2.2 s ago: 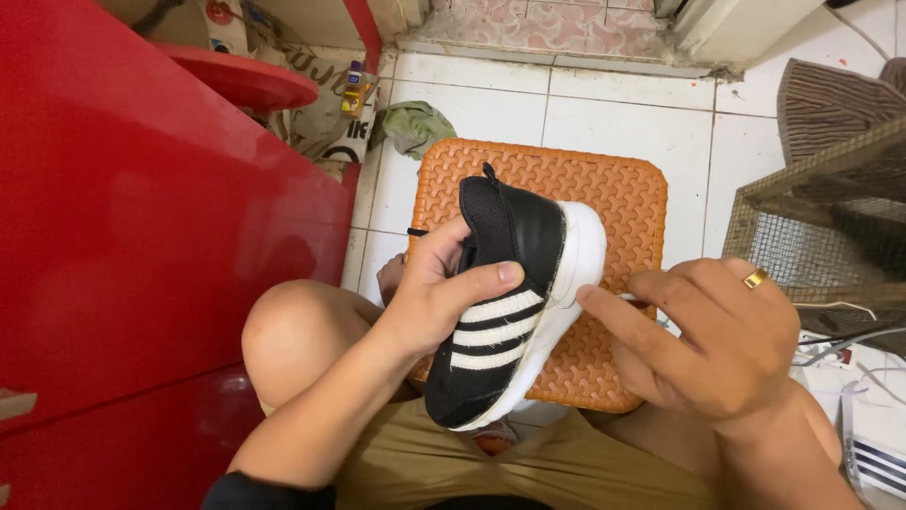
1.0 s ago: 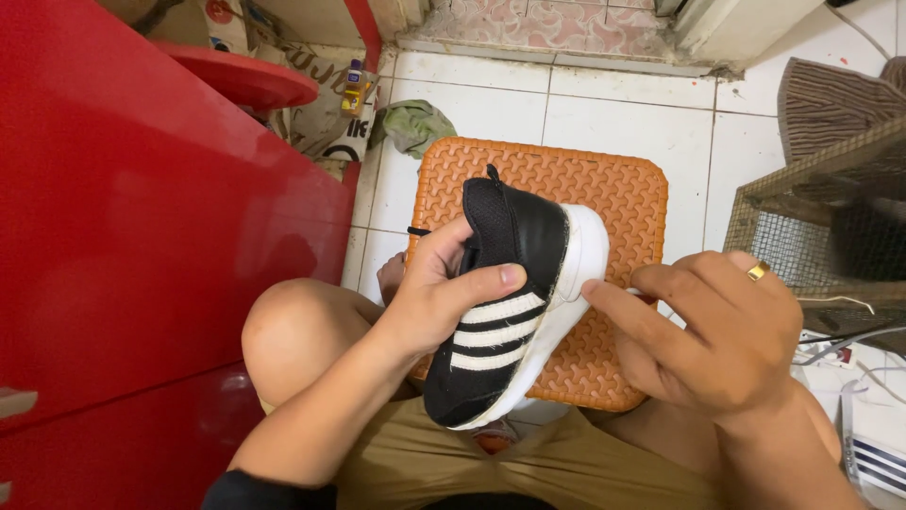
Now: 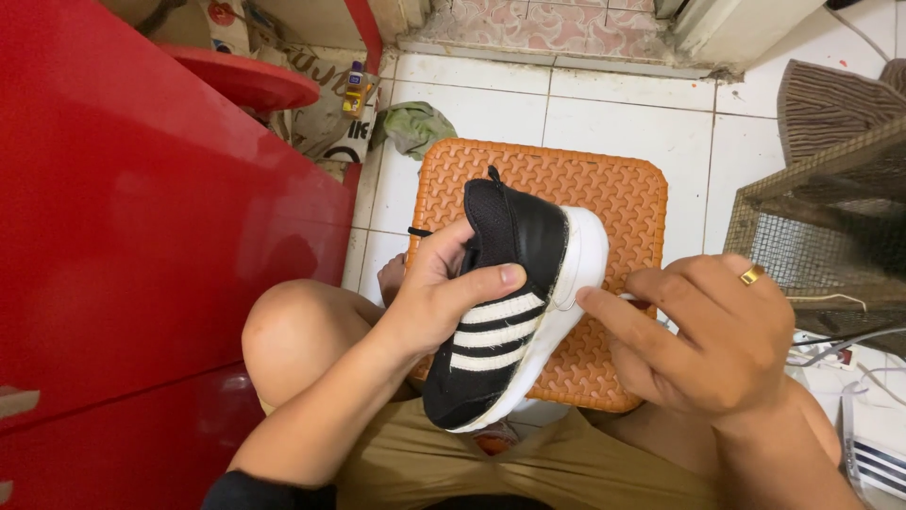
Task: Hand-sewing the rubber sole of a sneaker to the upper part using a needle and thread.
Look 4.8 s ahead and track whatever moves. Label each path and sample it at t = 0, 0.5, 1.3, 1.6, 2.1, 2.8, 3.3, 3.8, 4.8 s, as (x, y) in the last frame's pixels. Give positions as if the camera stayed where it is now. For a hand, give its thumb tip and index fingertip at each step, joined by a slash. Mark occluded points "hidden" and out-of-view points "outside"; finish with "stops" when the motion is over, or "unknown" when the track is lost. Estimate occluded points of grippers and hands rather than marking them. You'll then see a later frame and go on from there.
black sneaker with white stripes and sole: (515, 303) (514, 303) (513, 303) (513, 303) (513, 303) (511, 322) (506, 443) (529, 468) (463, 500)
sewing needle with white thread: (569, 303) (569, 303) (569, 302) (568, 303) (569, 303) (576, 312) (592, 481) outside outside
left hand: (517, 271)/(522, 243) (517, 272)/(521, 241) (517, 273)/(521, 238) (517, 271)/(521, 240) (515, 273)/(520, 242) (515, 271)/(521, 257) (516, 398)/(522, 348) (526, 419)/(535, 375) (443, 465)/(446, 381)
right hand: (631, 307)/(585, 296) (626, 308)/(585, 292) (627, 301)/(585, 292) (620, 301)/(583, 292) (622, 296)/(590, 297) (615, 302)/(594, 307) (619, 494)/(592, 499) outside outside

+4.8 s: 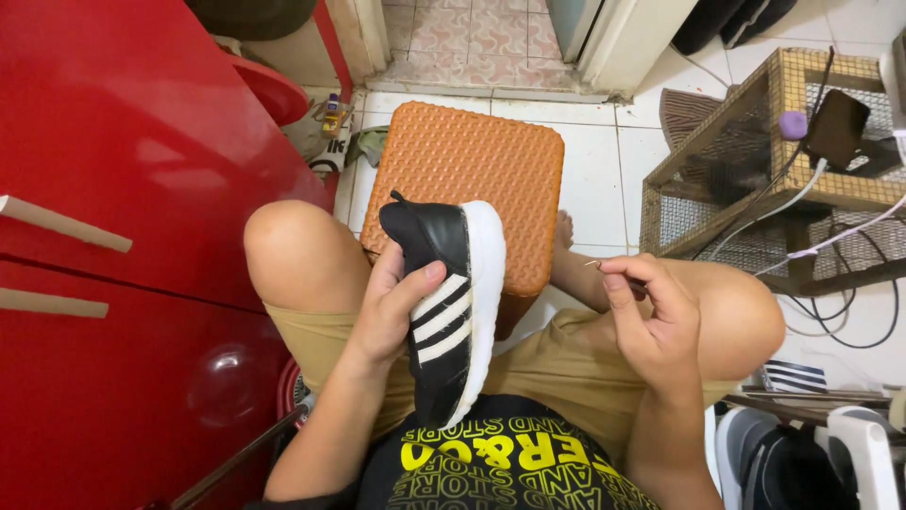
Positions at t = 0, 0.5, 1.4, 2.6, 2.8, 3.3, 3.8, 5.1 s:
black sneaker with white stripes and sole: (450, 303) (482, 302) (462, 317) (483, 250) (475, 254) (476, 173) (486, 185) (440, 179)
sewing needle with white thread: (595, 262) (600, 217) (660, 239) hidden hidden (657, 138) hidden hidden
orange woven plastic stool: (467, 195) (467, 195) (467, 195) (486, 276) (483, 279) (495, 210) (495, 210) (476, 219)
left hand: (435, 268)/(432, 225) (472, 271)/(464, 224) (455, 285)/(451, 235) (491, 198)/(499, 197) (487, 222)/(497, 221) (464, 128)/(481, 140) (481, 141)/(489, 139) (433, 135)/(443, 131)
right hand: (610, 271)/(600, 267) (594, 242)/(597, 223) (655, 271)/(657, 244) (535, 185)/(547, 188) (535, 198)/(553, 204) (634, 132)/(633, 129) (664, 296)/(654, 293) (520, 233)/(544, 211)

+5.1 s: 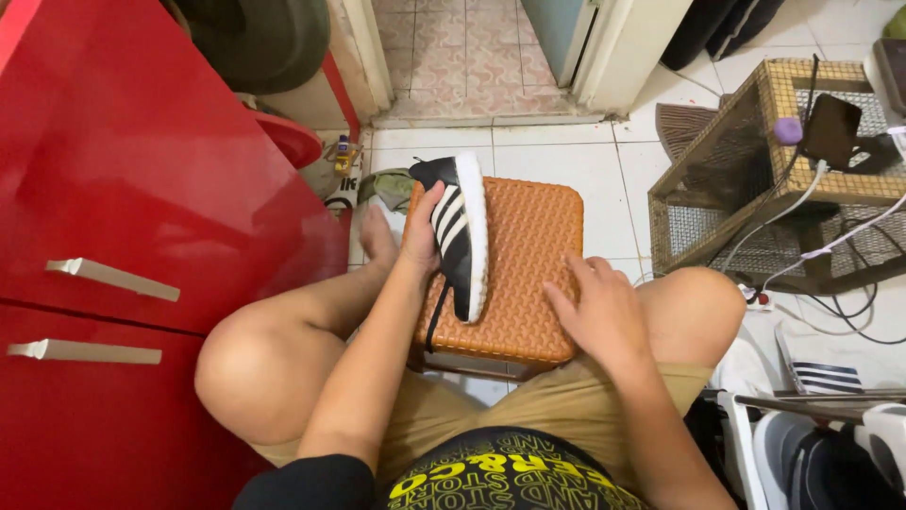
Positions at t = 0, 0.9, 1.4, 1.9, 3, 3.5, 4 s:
black sneaker with white stripes and sole: (457, 229) (481, 262) (489, 278) (513, 266) (487, 350) (492, 349) (494, 354)
sewing needle with white thread: hidden (561, 297) (564, 302) (672, 206) (532, 321) stops
orange woven plastic stool: (497, 269) (503, 288) (495, 302) (496, 294) stops
left hand: (450, 187)/(459, 181) (470, 214)/(471, 211) (497, 225)/(497, 227) (511, 215)/(515, 179) (477, 324)/(480, 285) (485, 326)/(486, 289) (491, 330)/(490, 289)
right hand: (547, 285)/(568, 259) (544, 326)/(561, 294) (559, 338)/(573, 301) (689, 239)/(678, 217) (593, 321)/(549, 317) (591, 337)/(552, 322) (592, 324)/(557, 319)

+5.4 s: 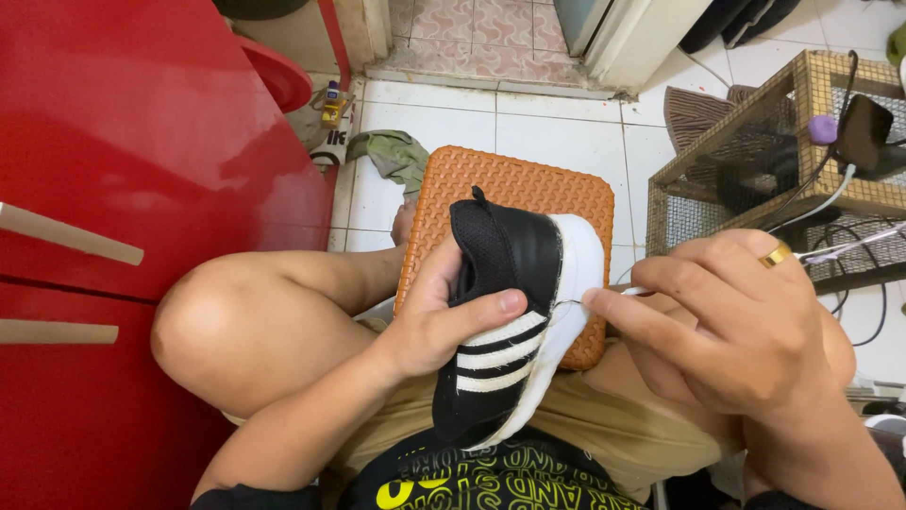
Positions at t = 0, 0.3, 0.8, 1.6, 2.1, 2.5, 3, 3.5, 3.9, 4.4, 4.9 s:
right hand: (633, 303)/(593, 294) (638, 302)/(595, 296) (643, 296)/(593, 292) (642, 306)/(594, 289) (635, 303)/(599, 301) (636, 301)/(595, 298) (649, 307)/(595, 298) (652, 303)/(596, 295) (643, 313)/(591, 301) stops

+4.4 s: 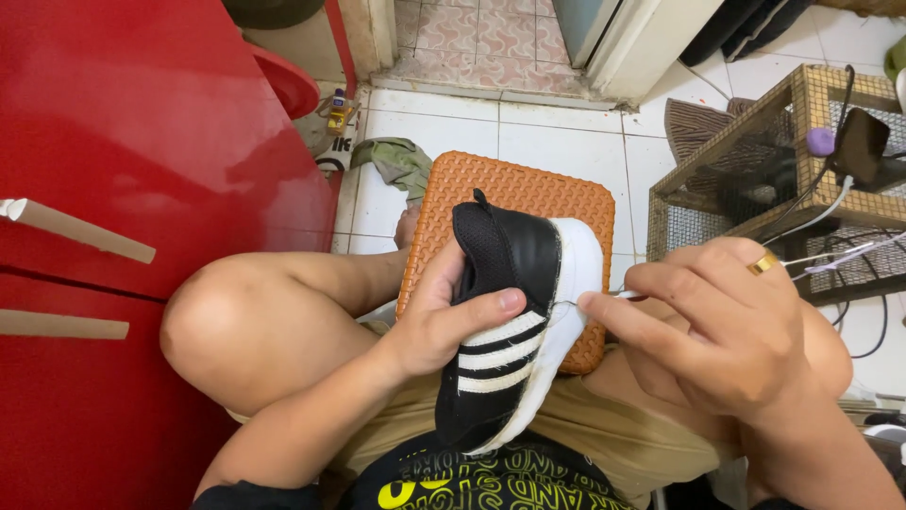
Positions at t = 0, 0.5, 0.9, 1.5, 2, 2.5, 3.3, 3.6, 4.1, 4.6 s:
right hand: (638, 310)/(587, 299) (640, 307)/(587, 299) (645, 305)/(592, 294) (636, 301)/(596, 298) (635, 300)/(591, 293) (618, 301)/(598, 295) (624, 300)/(590, 292) stops

